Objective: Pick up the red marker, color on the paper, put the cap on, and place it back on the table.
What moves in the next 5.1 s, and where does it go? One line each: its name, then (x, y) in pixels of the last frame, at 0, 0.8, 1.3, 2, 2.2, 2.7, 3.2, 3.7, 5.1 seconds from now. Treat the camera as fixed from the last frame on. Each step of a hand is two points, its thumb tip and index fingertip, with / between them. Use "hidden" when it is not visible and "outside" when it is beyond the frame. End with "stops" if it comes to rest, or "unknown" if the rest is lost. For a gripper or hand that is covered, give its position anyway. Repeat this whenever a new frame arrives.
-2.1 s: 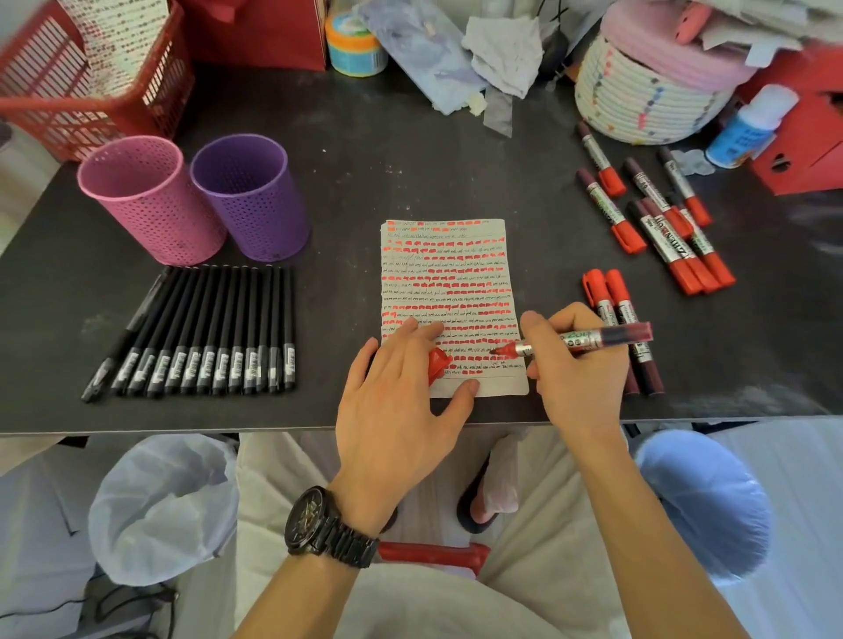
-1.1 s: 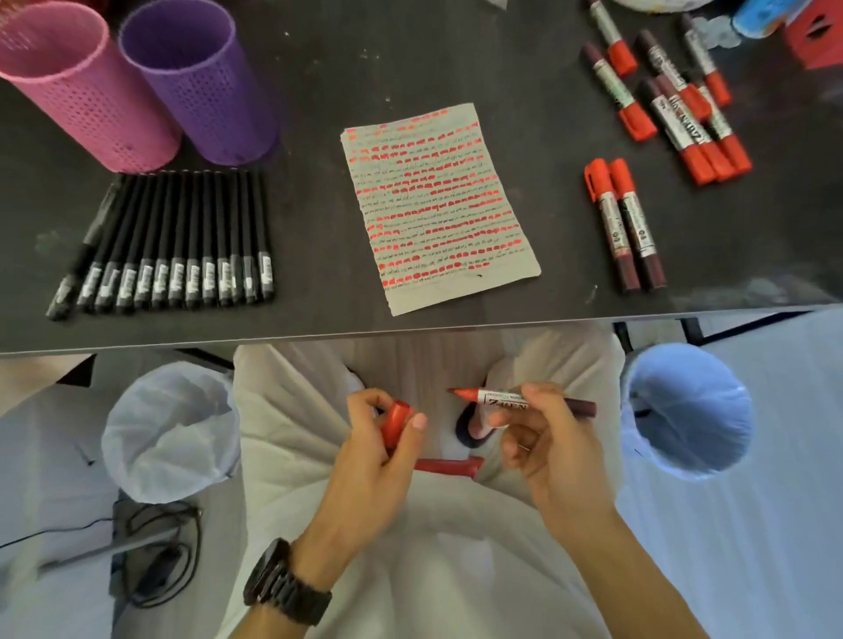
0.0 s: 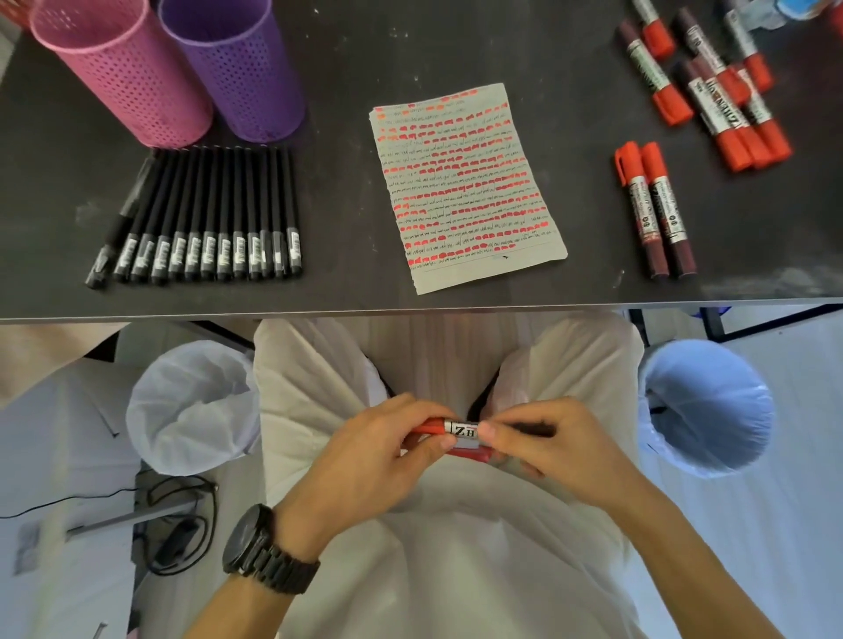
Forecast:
red marker: (472, 430) (404, 397) (466, 372) (599, 270) (758, 168) (719, 184) (690, 200) stops
red marker cap: (425, 426) (386, 375) (455, 312) (553, 223) (721, 128) (697, 149) (678, 158) stops
red marker: (652, 71) (652, 71) (652, 71) (652, 71) (652, 71) (652, 71) (652, 71) (652, 71) (555, 315)
red marker cap: (673, 105) (673, 105) (673, 105) (673, 105) (673, 105) (673, 105) (673, 105) (673, 105) (491, 326)
left hand: (454, 438)/(458, 418) (338, 248)/(319, 335) (383, 195)/(359, 297) (428, 129)/(453, 147) (452, 184)/(442, 142) (450, 221)/(440, 185) (451, 221)/(440, 177) (447, 211)/(441, 157) (464, 274)/(477, 258)
right hand: (479, 421)/(474, 437) (420, 384)/(405, 411) (486, 370)/(476, 391) (632, 270)/(589, 279) (745, 207)/(741, 191) (718, 192)/(712, 190) (694, 205)/(687, 205) (707, 114)/(707, 117) (560, 333)/(544, 293)

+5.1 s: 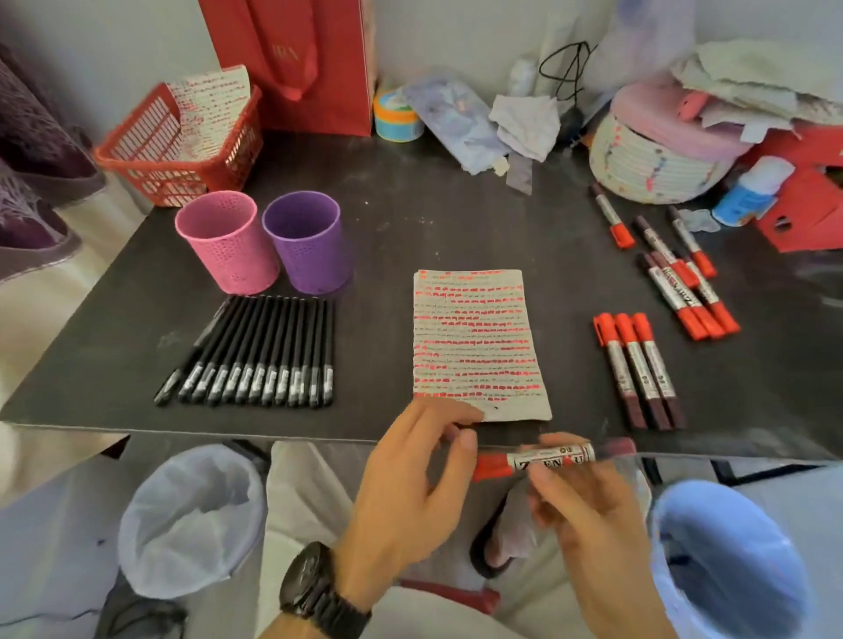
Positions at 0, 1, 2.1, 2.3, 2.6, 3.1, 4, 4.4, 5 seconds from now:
red marker: (547, 458) (660, 508) (592, 375) (585, 374) (582, 373) (582, 373) (583, 373) (595, 372) (618, 425)
red marker cap: (490, 465) (473, 565) (478, 373) (478, 373) (479, 373) (480, 374) (480, 375) (481, 375) (447, 415)
left hand: (466, 424)/(477, 408) (467, 514)/(454, 584) (521, 407)/(480, 357) (518, 405)/(478, 357) (519, 406)/(479, 357) (519, 406)/(479, 359) (517, 406)/(479, 359) (519, 406)/(480, 357) (469, 404)/(457, 407)
right hand: (544, 484)/(535, 440) (717, 438)/(742, 514) (547, 351)/(566, 380) (546, 361)/(558, 384) (544, 360)/(552, 382) (541, 361)/(549, 382) (547, 362)/(555, 383) (557, 355)/(567, 380) (610, 383)/(572, 378)

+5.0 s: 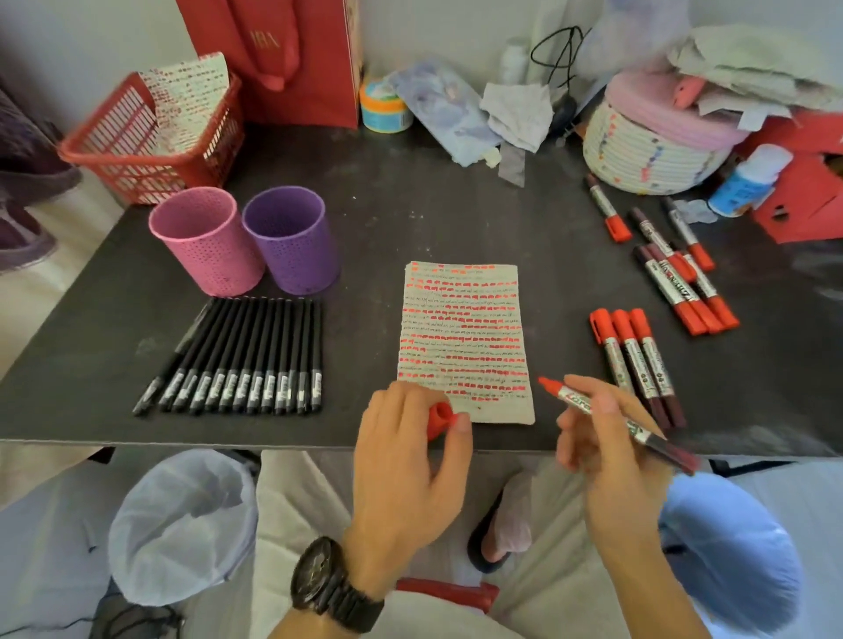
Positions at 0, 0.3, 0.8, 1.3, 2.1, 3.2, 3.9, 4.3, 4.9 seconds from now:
red marker: (616, 424) (555, 538) (534, 546) (496, 552) (458, 573) (448, 528) (460, 554) (486, 555) (690, 395)
red marker cap: (440, 419) (426, 525) (423, 534) (444, 540) (417, 543) (417, 471) (438, 485) (466, 472) (653, 358)
left hand: (462, 410)/(450, 412) (446, 533)/(438, 460) (446, 554)/(443, 522) (461, 552)/(466, 525) (437, 556)/(439, 548) (394, 372)/(380, 422) (429, 373)/(400, 433) (446, 343)/(410, 410) (433, 329)/(433, 308)
right hand: (610, 385)/(569, 378) (552, 507)/(536, 528) (544, 502)/(537, 539) (502, 519)/(494, 548) (468, 574)/(459, 564) (448, 520)/(438, 533) (470, 526)/(436, 550) (486, 509)/(462, 531) (675, 407)/(670, 394)

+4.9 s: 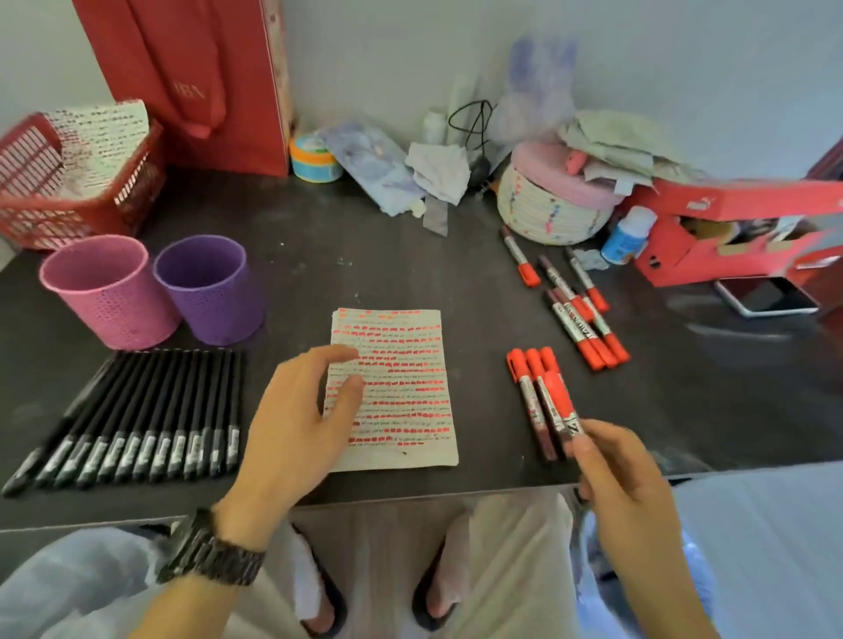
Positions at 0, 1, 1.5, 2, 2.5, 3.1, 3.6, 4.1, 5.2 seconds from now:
red marker: (576, 430) (577, 395) (566, 401) (575, 402) stops
red marker cap: (558, 394) (566, 361) (550, 361) (562, 360) stops
red marker: (518, 254) (518, 254) (518, 254) (518, 254) (510, 254) (479, 254) (483, 435) (484, 574) (560, 522)
red marker cap: (528, 275) (528, 275) (528, 275) (528, 275) (508, 283) (482, 292) (438, 485) (435, 597) (387, 625)
left hand: (355, 377)/(357, 357) (365, 406)/(361, 370) (365, 406)/(363, 370) (365, 403)/(364, 365) (364, 401)/(363, 366) (364, 402)/(361, 369) (355, 400)/(351, 371) (433, 570)/(427, 614) (384, 583)/outside
right hand: (578, 439)/(572, 428) (577, 383)/(578, 384) (581, 386)/(575, 386) (519, 280)/(525, 277) (509, 276)/(529, 272) (477, 274)/(483, 264) (450, 471)/(448, 443) (445, 591)/(450, 572) (579, 445)/(609, 509)

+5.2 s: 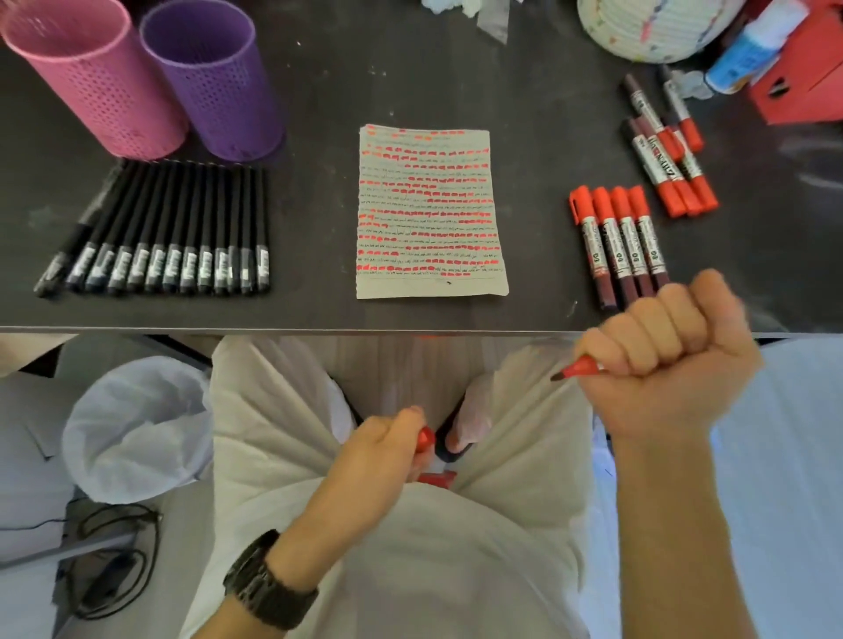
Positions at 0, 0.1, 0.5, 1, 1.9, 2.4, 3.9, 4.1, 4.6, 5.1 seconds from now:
red marker: (619, 358) (629, 322) (569, 199) (559, 242) (548, 242) (551, 242) (515, 409) (493, 409) (435, 423) (432, 411)
red marker cap: (424, 439) (406, 420) (422, 225) (433, 240) (431, 241) (431, 242) (381, 416) (381, 410) (383, 413) (383, 383)
left hand: (420, 407)/(400, 462) (406, 381)/(390, 452) (465, 261)/(422, 227) (475, 280)/(425, 233) (473, 280)/(423, 232) (474, 281)/(425, 232) (400, 414)/(396, 406) (399, 414)/(402, 398) (402, 416)/(409, 402) (407, 413)/(406, 344)
right hand: (668, 272)/(688, 344) (702, 242)/(709, 320) (602, 147)/(538, 183) (513, 222)/(523, 249) (508, 228)/(519, 256) (510, 232)/(520, 259) (518, 390)/(507, 409) (497, 388)/(480, 409) (448, 412)/(434, 419) (450, 408)/(433, 430)

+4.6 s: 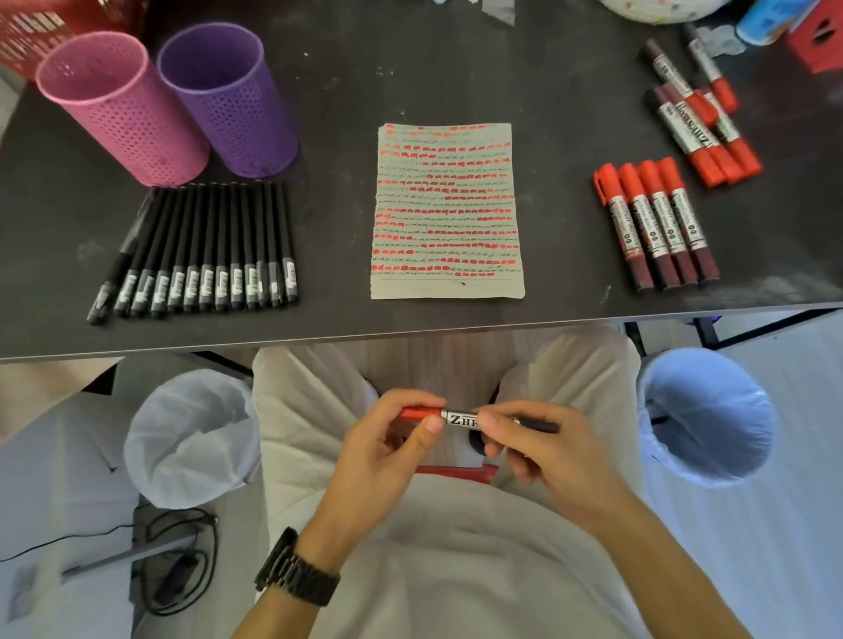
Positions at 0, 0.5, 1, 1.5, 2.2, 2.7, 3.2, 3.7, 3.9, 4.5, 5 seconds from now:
red marker: (472, 420) (466, 410) (434, 399) (489, 375) (746, 206) (707, 201) (709, 211) stops
red marker cap: (419, 414) (416, 384) (408, 361) (461, 338) (721, 162) (692, 165) stops
red marker: (684, 133) (684, 133) (684, 133) (684, 133) (684, 133) (684, 133) (684, 133) (684, 133) (695, 110) (577, 258) (545, 403)
left hand: (438, 416)/(444, 402) (443, 414)/(436, 345) (367, 225)/(338, 316) (447, 206)/(404, 287) (434, 234)/(438, 216) (430, 238)/(435, 217) (430, 239)/(436, 203) (431, 237)/(436, 201) (432, 238)/(434, 202) (432, 267)/(436, 237) (491, 382)/(481, 436)
right hand: (484, 409)/(470, 417) (486, 406)/(470, 429) (453, 388)/(403, 435) (510, 361)/(454, 411) (728, 219)/(736, 197) (705, 211)/(707, 197) (723, 181)/(723, 170) (677, 131)/(701, 128) (696, 98)/(720, 96) (569, 269)/(554, 246) (566, 359)/(562, 389)

